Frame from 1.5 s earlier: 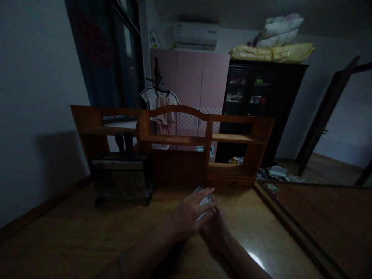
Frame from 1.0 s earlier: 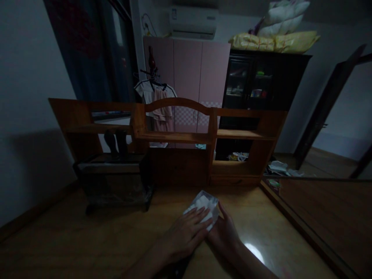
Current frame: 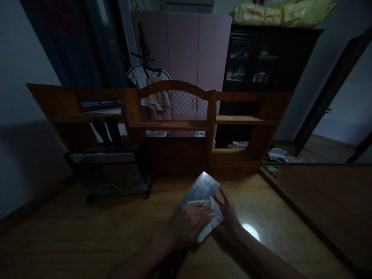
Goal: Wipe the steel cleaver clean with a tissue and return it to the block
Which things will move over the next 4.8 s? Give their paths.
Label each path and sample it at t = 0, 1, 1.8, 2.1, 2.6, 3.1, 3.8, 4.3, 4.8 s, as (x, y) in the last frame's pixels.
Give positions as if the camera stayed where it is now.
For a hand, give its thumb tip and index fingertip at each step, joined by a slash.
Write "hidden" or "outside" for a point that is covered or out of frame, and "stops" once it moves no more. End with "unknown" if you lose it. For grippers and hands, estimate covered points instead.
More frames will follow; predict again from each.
steel cleaver with black handle: (198, 198) (200, 208) (200, 205) (199, 199) (200, 203) (199, 207) (192, 221) stops
white tissue: (208, 217) (198, 201) (200, 200) (205, 213) (199, 208) (199, 201) (193, 196) (201, 193) (197, 191)
left hand: (209, 219)/(220, 218) (193, 199)/(202, 191) (202, 212)/(211, 202) (204, 222)/(215, 215) (199, 210)/(206, 205) (198, 205)/(202, 201) (192, 196)/(197, 194) (198, 203)/(205, 191) (198, 200)/(202, 189)
right hand: (217, 189)/(207, 194) (218, 189)/(206, 191) (217, 190)/(205, 193) (216, 191)/(209, 196) (217, 190)/(204, 193) (217, 189)/(205, 195) (214, 189)/(196, 197) (210, 192)/(194, 204) (210, 192)/(194, 203)

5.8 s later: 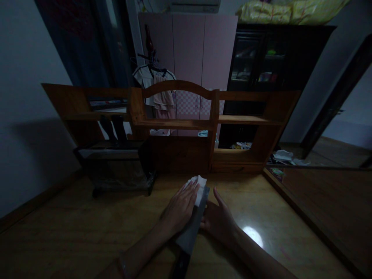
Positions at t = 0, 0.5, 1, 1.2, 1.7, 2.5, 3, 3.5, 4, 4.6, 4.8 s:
steel cleaver with black handle: (195, 222) (196, 221) (191, 227) (192, 227) (193, 224) (191, 225) (195, 220) (198, 212) (201, 209) (205, 205) (208, 203)
white tissue: (197, 188) (198, 190) (208, 193) (204, 190) (200, 190) (206, 195) (199, 187) (194, 184) (207, 193) (199, 190) (201, 193)
left hand: (196, 198)/(203, 187) (197, 198)/(202, 188) (205, 206)/(213, 192) (201, 201)/(208, 189) (199, 197)/(205, 188) (203, 203)/(213, 193) (196, 195)/(204, 185) (189, 192)/(197, 182) (204, 207)/(214, 194) (198, 201)/(205, 189) (201, 205)/(210, 193)
right hand: (212, 189)/(197, 198) (212, 189)/(197, 199) (210, 190)/(193, 194) (208, 191)/(189, 197) (208, 191)/(191, 197) (214, 190)/(195, 191) (211, 189)/(193, 195) (217, 186)/(201, 191) (219, 185)/(202, 187) (225, 184)/(212, 184) (227, 185)/(215, 185)

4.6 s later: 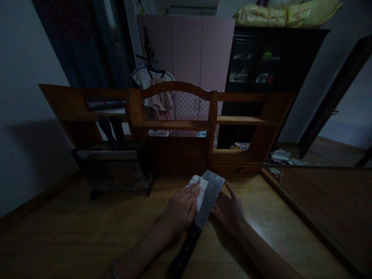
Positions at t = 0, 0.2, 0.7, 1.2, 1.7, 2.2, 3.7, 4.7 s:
steel cleaver with black handle: (204, 205) (207, 203) (205, 195) (205, 196) (207, 203) (206, 203) (206, 202) (201, 202)
white tissue: (198, 190) (200, 193) (212, 211) (211, 208) (202, 191) (200, 191) (198, 190) (206, 197)
left hand: (197, 201)/(204, 189) (200, 205)/(208, 193) (208, 231)/(223, 219) (210, 226)/(222, 213) (199, 207)/(210, 192) (194, 201)/(202, 188) (189, 196)/(199, 188) (205, 208)/(214, 194)

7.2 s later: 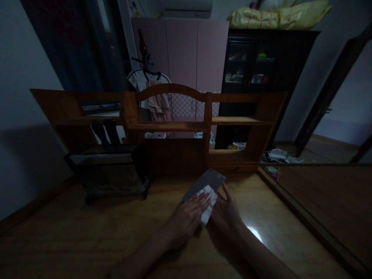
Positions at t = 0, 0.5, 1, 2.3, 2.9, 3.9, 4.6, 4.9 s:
white tissue: (206, 202) (195, 197) (201, 200) (196, 197) (202, 206) (195, 196) (204, 207) (201, 212)
left hand: (203, 213)/(214, 200) (193, 201)/(200, 192) (197, 207)/(208, 197) (191, 201)/(201, 193) (200, 211)/(211, 205) (191, 202)/(200, 199) (200, 213)/(213, 210) (196, 209)/(206, 219)

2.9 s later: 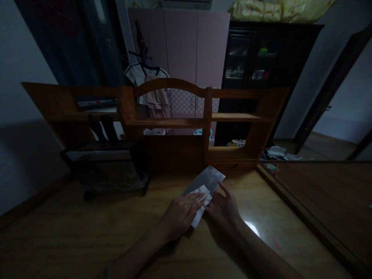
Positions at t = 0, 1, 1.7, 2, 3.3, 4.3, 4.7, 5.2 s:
white tissue: (201, 202) (194, 192) (203, 203) (200, 208) (201, 200) (197, 192) (202, 202) (196, 203)
left hand: (199, 208)/(210, 202) (190, 199)/(199, 195) (199, 209)/(212, 206) (195, 205)/(205, 215) (199, 206)/(210, 196) (196, 203)/(204, 189) (201, 209)/(211, 203) (195, 204)/(203, 206)
right hand: (217, 184)/(210, 184) (218, 185)/(210, 186) (218, 185)/(208, 185) (218, 183)/(211, 186) (209, 188)/(205, 189) (210, 189)/(202, 187) (210, 189)/(204, 191) (209, 188)/(201, 189)

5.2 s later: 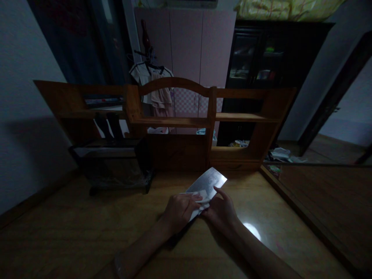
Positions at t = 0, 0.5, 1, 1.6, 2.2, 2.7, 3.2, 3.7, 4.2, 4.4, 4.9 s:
white tissue: (199, 202) (195, 190) (201, 207) (193, 194) (192, 196) (191, 194) (198, 189) (198, 189) (205, 211) (202, 210) (198, 212)
left hand: (198, 203)/(205, 205) (194, 195)/(201, 187) (197, 199)/(208, 211) (187, 191)/(194, 199) (190, 192)/(200, 198) (197, 198)/(207, 199) (197, 197)/(206, 190) (198, 202)/(208, 190) (205, 214)/(218, 214) (202, 213)/(215, 216) (194, 203)/(208, 219)

